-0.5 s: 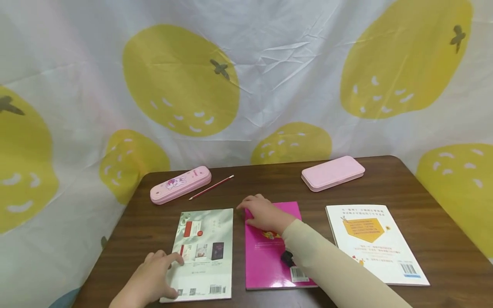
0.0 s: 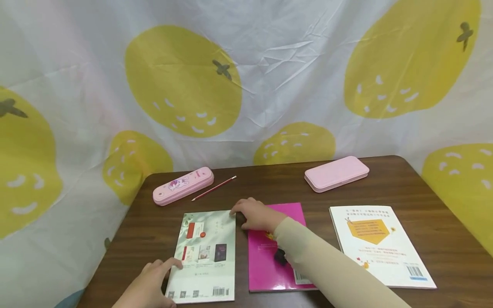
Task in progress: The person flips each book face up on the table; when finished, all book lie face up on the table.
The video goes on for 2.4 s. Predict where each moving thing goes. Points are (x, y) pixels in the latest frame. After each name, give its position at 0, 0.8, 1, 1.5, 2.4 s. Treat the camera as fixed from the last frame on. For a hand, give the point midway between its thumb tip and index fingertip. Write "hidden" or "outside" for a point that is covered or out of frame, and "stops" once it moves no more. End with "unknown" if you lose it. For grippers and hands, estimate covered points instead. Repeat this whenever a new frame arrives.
white magazine with dark blue cover picture: (205, 253) (203, 254) (202, 253) (193, 236) (183, 215)
left hand: (187, 279) (185, 277) (183, 278) (169, 272) (140, 239)
right hand: (240, 217) (236, 216) (235, 214) (236, 205) (233, 190)

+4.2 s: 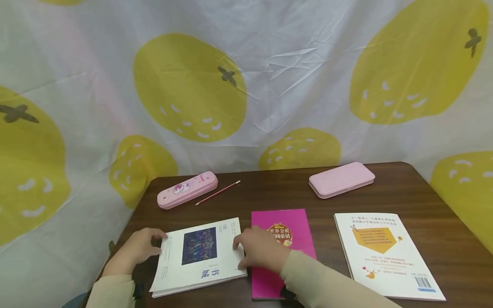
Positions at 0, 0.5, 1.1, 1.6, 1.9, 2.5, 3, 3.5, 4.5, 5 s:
left hand: (172, 240) (174, 236) (172, 245) (168, 257) (167, 263) (171, 279) (178, 264) (219, 246) (261, 282) (261, 282)
right hand: (241, 253) (242, 262) (245, 247) (243, 233) (243, 224) (236, 212) (244, 214) (276, 211) (303, 218) (301, 215)

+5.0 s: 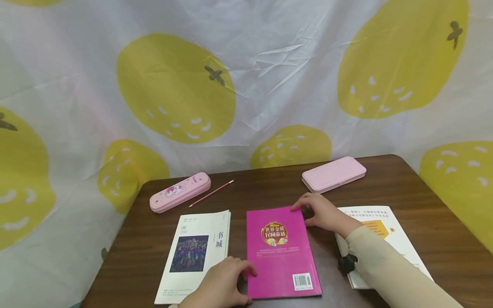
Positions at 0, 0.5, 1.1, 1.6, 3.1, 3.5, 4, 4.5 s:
magenta fairy tale book: (280, 250) (277, 248) (274, 236) (268, 218) (282, 245) stops
left hand: (257, 281) (257, 280) (247, 265) (232, 242) (261, 271) (261, 272) (245, 239) (241, 236)
right hand: (295, 212) (297, 209) (302, 205) (306, 191) (293, 208) (294, 211) (314, 231) (318, 246)

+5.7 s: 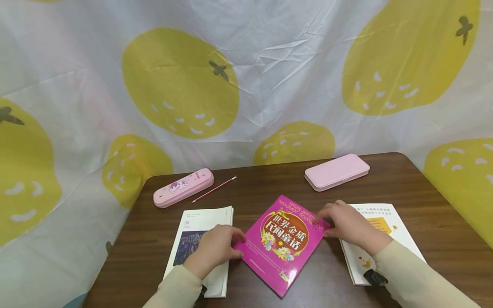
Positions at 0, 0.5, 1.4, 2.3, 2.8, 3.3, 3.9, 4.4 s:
white picture book with orange bear: (379, 242) (379, 242) (379, 242) (379, 242) (379, 242) (380, 243) (382, 242) (375, 232)
left hand: (247, 243) (250, 256) (258, 265) (322, 261) (356, 270) (354, 267) (347, 267) (340, 257)
right hand: (316, 225) (310, 213) (299, 205) (373, 206) (384, 208) (386, 210) (389, 209) (391, 202)

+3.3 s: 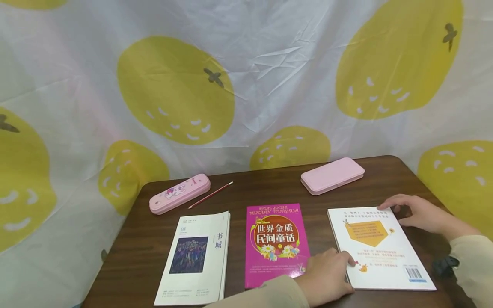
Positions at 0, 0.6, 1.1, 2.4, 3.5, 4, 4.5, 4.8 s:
white picture book with orange bear: (377, 246) (378, 245) (371, 235) (368, 214) (364, 240) stops
left hand: (351, 271) (345, 271) (337, 261) (327, 228) (334, 258) (319, 226) (317, 217) (316, 218)
right hand: (382, 212) (385, 211) (386, 205) (394, 186) (373, 215) (387, 234) (397, 249) (396, 249)

